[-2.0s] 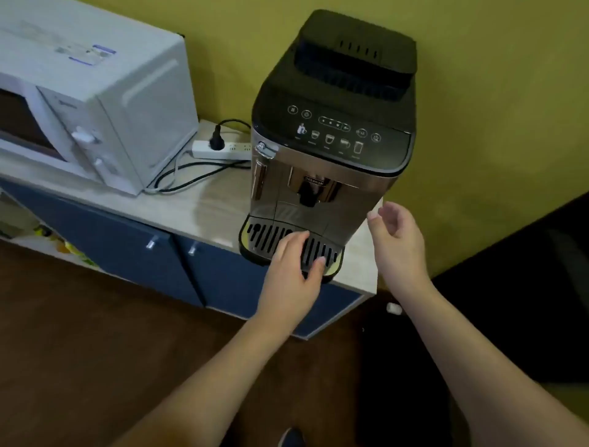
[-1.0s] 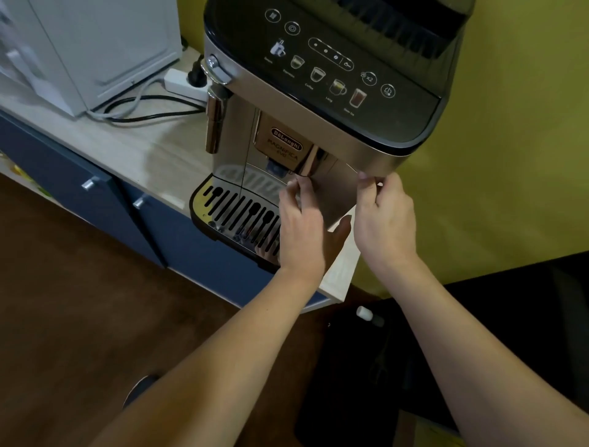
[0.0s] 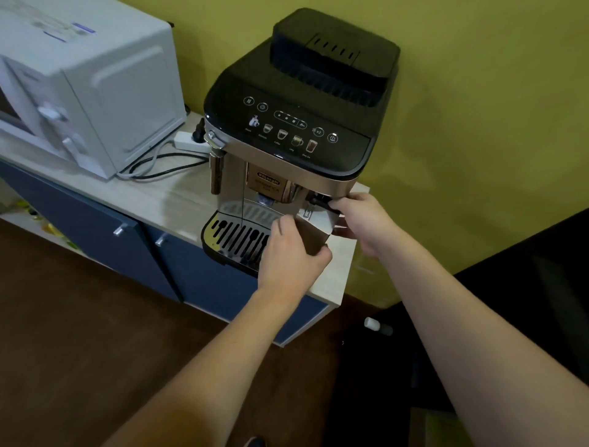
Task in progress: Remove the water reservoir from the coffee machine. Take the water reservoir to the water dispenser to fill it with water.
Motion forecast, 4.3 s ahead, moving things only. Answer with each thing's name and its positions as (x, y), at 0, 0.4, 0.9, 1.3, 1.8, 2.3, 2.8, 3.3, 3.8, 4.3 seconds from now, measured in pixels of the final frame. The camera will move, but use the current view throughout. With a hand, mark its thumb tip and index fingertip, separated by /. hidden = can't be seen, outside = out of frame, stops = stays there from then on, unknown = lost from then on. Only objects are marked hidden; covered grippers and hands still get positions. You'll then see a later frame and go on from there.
water reservoir with silver front: (318, 221) (315, 229) (310, 238) (303, 243) (293, 290) (388, 260) (362, 218) (349, 248) stops
clear plastic reservoir lid: (320, 201) (318, 211) (316, 217) (308, 223) (302, 269) (405, 235) (370, 201) (382, 181) (403, 158) outside
left hand: (327, 245)/(296, 217) (327, 253)/(295, 226) (322, 261)/(290, 234) (314, 281)/(283, 254) (286, 387)/(252, 350) (385, 343)/(353, 297) (369, 271)/(343, 244) (378, 201)/(373, 195) (400, 170)/(389, 176) outside
right hand: (331, 203)/(328, 204) (327, 218)/(321, 220) (329, 211)/(325, 210) (320, 225)/(315, 228) (293, 299)/(293, 307) (390, 264)/(381, 273) (367, 227)/(359, 228) (399, 204)/(397, 203) (418, 160)/(416, 164) outside

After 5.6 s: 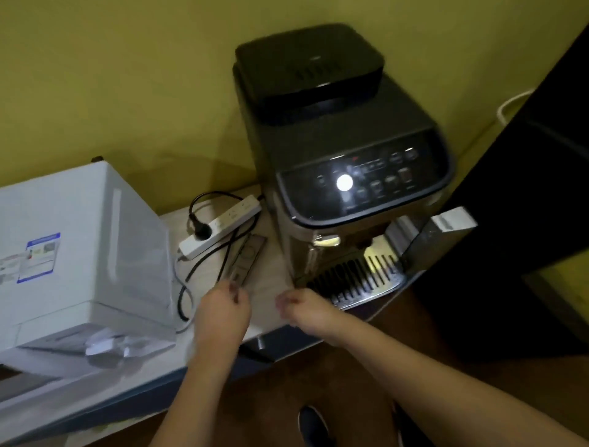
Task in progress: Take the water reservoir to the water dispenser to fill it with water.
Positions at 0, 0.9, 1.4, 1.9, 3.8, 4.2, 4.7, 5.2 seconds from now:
water reservoir with silver front: (434, 240) (393, 190) (487, 193) outside outside outside outside outside
clear plastic reservoir lid: (243, 265) (236, 301) stops
left hand: (241, 289)/(241, 290) (449, 211)/(404, 207) (535, 232)/(491, 203) outside outside outside outside outside
right hand: (279, 305)/(273, 303) (421, 182)/(381, 175) (511, 208)/(481, 177) outside outside outside outside outside

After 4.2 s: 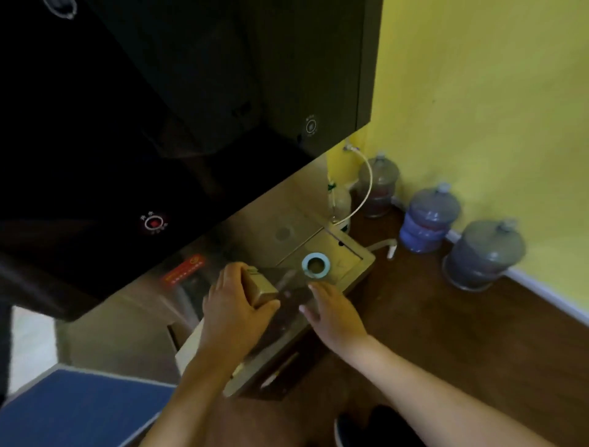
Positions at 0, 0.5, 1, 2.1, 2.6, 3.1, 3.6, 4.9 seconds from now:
water reservoir with silver front: (276, 318) (306, 258) (298, 225) (294, 220) (294, 218) (295, 219) (294, 223) outside
left hand: (286, 305)/(257, 273) (303, 266)/(269, 251) (291, 233)/(255, 225) (290, 229)/(253, 219) (291, 225)/(253, 216) (293, 225)/(254, 216) (289, 229)/(254, 220) outside
right hand: (300, 302)/(307, 278) (345, 223)/(333, 200) (333, 175)/(316, 127) (332, 175)/(322, 122) (331, 175)/(323, 122) (330, 174)/(323, 121) (331, 174)/(321, 132) outside

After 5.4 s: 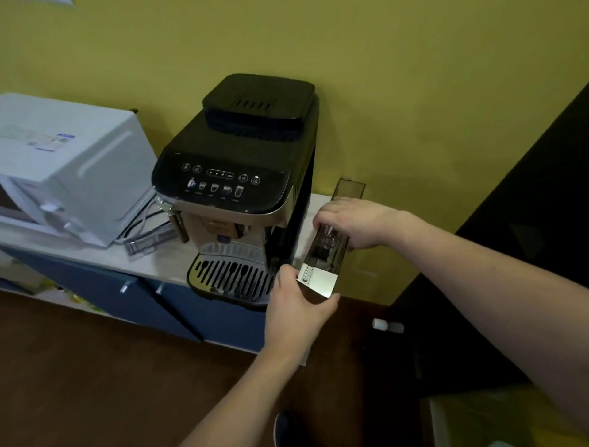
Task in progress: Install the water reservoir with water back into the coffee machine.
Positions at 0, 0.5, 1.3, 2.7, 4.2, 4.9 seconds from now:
water reservoir with silver front: (329, 244) (319, 233) (308, 290) (308, 290) (316, 242) (290, 290)
clear plastic reservoir lid: (152, 239) (152, 239) (152, 239) (392, 11) (329, 211) (280, 273)
left hand: (338, 294)/(306, 275) (329, 272)/(297, 251) (126, 256)/(124, 239) (363, 149)/(325, 89) (330, 253)/(313, 219) (250, 364)/(235, 302)
right hand: (347, 239)/(317, 225) (338, 223)/(303, 198) (150, 259)/(146, 255) (378, 76)/(384, 70) (330, 216)/(326, 222) (285, 286)/(296, 262)

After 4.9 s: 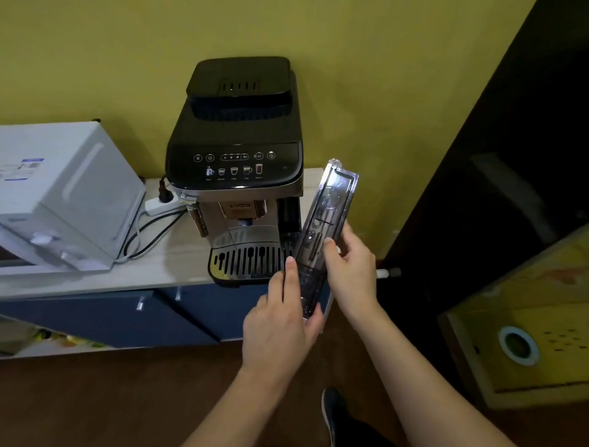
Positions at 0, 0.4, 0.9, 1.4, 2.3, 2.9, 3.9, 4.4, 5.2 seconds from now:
water reservoir with silver front: (318, 249) (306, 264) (294, 259) (288, 246) (286, 245) (288, 242) (287, 231) (284, 237) (291, 231)
clear plastic reservoir lid: (323, 226) (314, 255) (305, 254) (297, 238) (294, 232) (297, 228) (291, 211) (290, 208) (289, 206)
left hand: (320, 307)/(288, 263) (327, 318)/(288, 278) (327, 306)/(279, 270) (313, 276)/(272, 247) (311, 266)/(273, 239) (316, 257)/(278, 232) (307, 225)/(277, 227) (307, 235)/(276, 221) (286, 230)/(276, 166)
right hand: (328, 236)/(330, 215) (318, 257)/(312, 258) (309, 258)/(312, 269) (301, 230)/(303, 238) (298, 223)/(293, 224) (298, 218)/(293, 211) (305, 200)/(291, 194) (313, 218)/(303, 200) (284, 242)/(302, 177)

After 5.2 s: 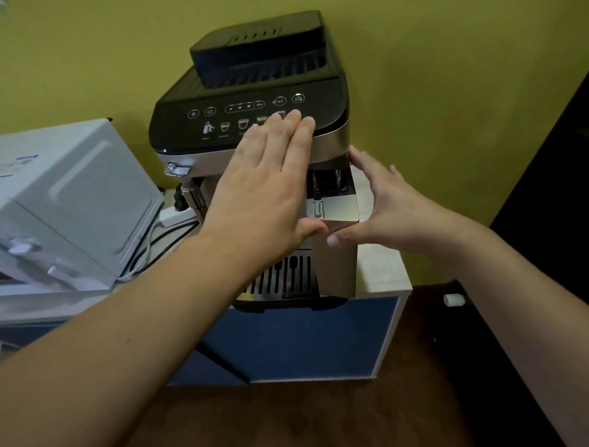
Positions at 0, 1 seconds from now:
water reservoir with silver front: (333, 230) (335, 207)
left hand: (326, 220)/(305, 108) (309, 177)/(299, 117)
right hand: (324, 240)/(347, 141) (328, 181)/(339, 117)

